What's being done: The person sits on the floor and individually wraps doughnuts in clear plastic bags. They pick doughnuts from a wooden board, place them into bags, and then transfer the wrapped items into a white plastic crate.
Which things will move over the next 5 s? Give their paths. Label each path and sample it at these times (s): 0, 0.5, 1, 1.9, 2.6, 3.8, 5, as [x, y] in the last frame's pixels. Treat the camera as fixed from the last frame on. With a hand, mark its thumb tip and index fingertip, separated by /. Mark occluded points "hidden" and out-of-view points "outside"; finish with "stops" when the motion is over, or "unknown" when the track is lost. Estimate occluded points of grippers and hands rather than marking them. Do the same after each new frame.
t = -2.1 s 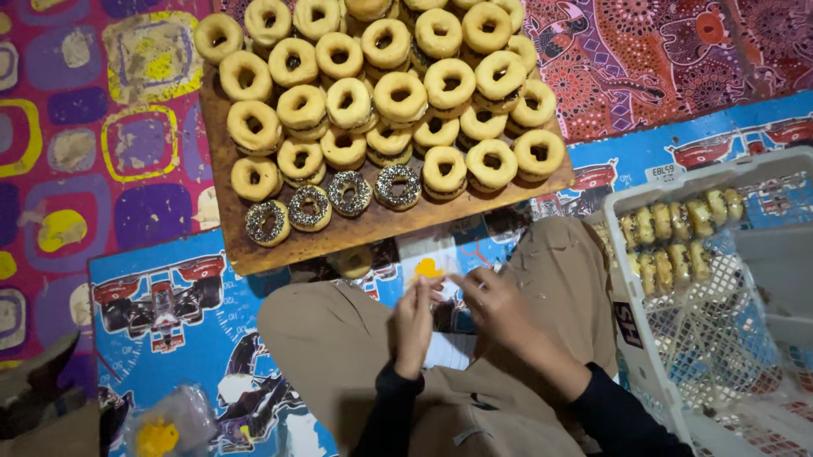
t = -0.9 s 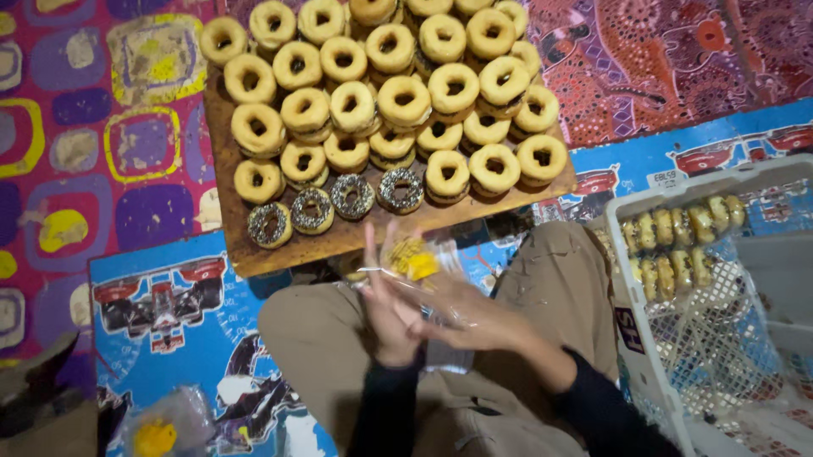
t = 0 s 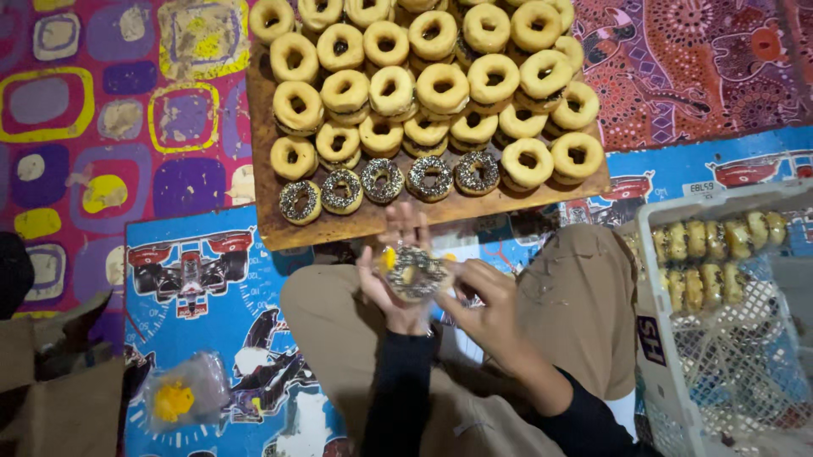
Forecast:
chocolate sprinkle doughnut: [414, 273] [411, 267] [460, 338] [438, 345] [389, 269] [364, 284] [376, 268]
clear plastic bag with yellow logo: [404, 264] [409, 262] [457, 330] [438, 342] [389, 269] [361, 283] [376, 268]
clear plastic bag with yellow logo: [455, 254] [455, 254] [455, 254] [455, 254] [455, 254] [441, 269] [451, 270]
left hand: [366, 248]/[384, 227] [386, 256]/[406, 224] [449, 314]/[455, 308] [428, 326]/[433, 316] [361, 292]/[349, 255] [355, 279]/[342, 278] [417, 259]/[429, 239]
right hand: [438, 294]/[443, 263] [443, 311]/[433, 306] [441, 313]/[435, 289] [431, 327]/[426, 301] [456, 306]/[471, 234] [420, 272]/[416, 284] [454, 333]/[443, 286]

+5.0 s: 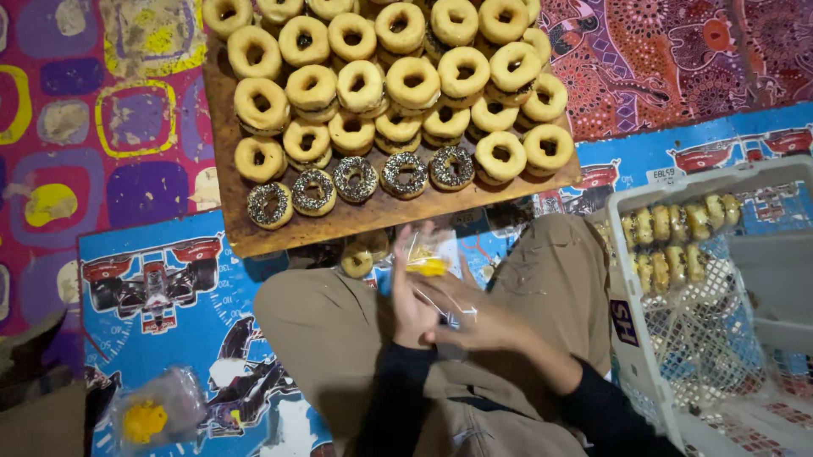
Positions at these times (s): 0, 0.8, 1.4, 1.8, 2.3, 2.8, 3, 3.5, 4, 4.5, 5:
chocolate sprinkle doughnut: [500, 155] [416, 281] [374, 272] [414, 352] [373, 333] [390, 287] [374, 343] [346, 309] [370, 278] [379, 258] [454, 271]
clear plastic bag with yellow logo: [429, 269] [358, 248] [365, 275] [407, 351] [368, 335] [385, 294] [370, 346] [344, 312] [369, 278] [378, 257] [457, 268]
doughnut in clear wrapper: [373, 244] [373, 244] [373, 244] [373, 244] [373, 244] [373, 244] [373, 244] [373, 244] [373, 244] [381, 245] [468, 285]
left hand: [394, 258]/[405, 237] [320, 244]/[344, 230] [344, 259]/[358, 226] [416, 313]/[423, 308] [368, 315]/[381, 289] [346, 313]/[319, 279] [354, 302]/[360, 303] [327, 317]/[315, 317] [357, 277]/[339, 268] [360, 242]/[354, 244] [433, 266]/[432, 253]
right hand: [436, 331]/[422, 284] [426, 307]/[438, 271] [406, 316]/[396, 319] [394, 314]/[395, 294] [462, 261]/[462, 241] [382, 303]/[389, 231] [386, 324]/[371, 291] [373, 307]/[374, 322] [375, 283]/[386, 280] [379, 251]/[397, 245] [439, 291]/[455, 254]

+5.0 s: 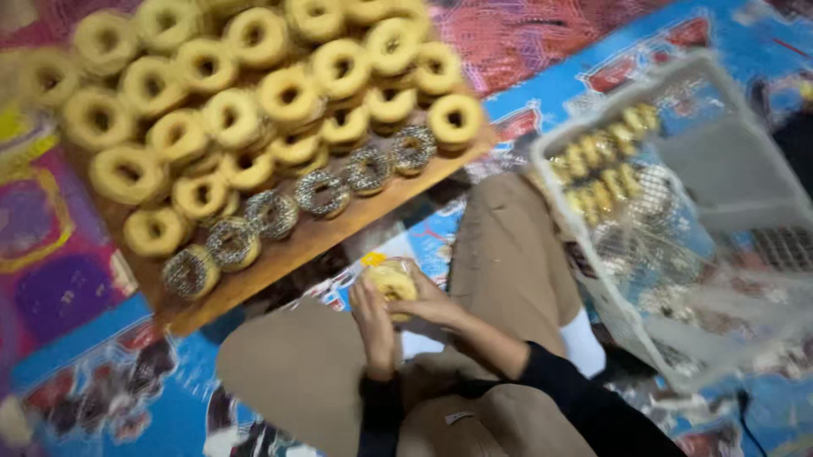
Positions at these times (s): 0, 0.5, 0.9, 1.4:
chocolate sprinkle doughnut: hidden [661, 146] [652, 156] [632, 177]
clear plastic bag with yellow logo: hidden [661, 146] [652, 156] [632, 177]
chocolate sprinkle doughnut: [390, 286] [672, 141] [670, 148] [647, 168]
clear plastic bag with yellow logo: [390, 283] [672, 141] [670, 148] [647, 168]
doughnut in clear wrapper: [398, 308] [651, 153] [635, 175] [617, 186]
left hand: [370, 285]/[368, 267] [405, 275]/[409, 251] [341, 295]/[350, 275] [372, 279]/[333, 269]
right hand: [388, 304]/[393, 258] [646, 166]/[691, 126] [639, 153]/[678, 125] [472, 242]/[467, 235]

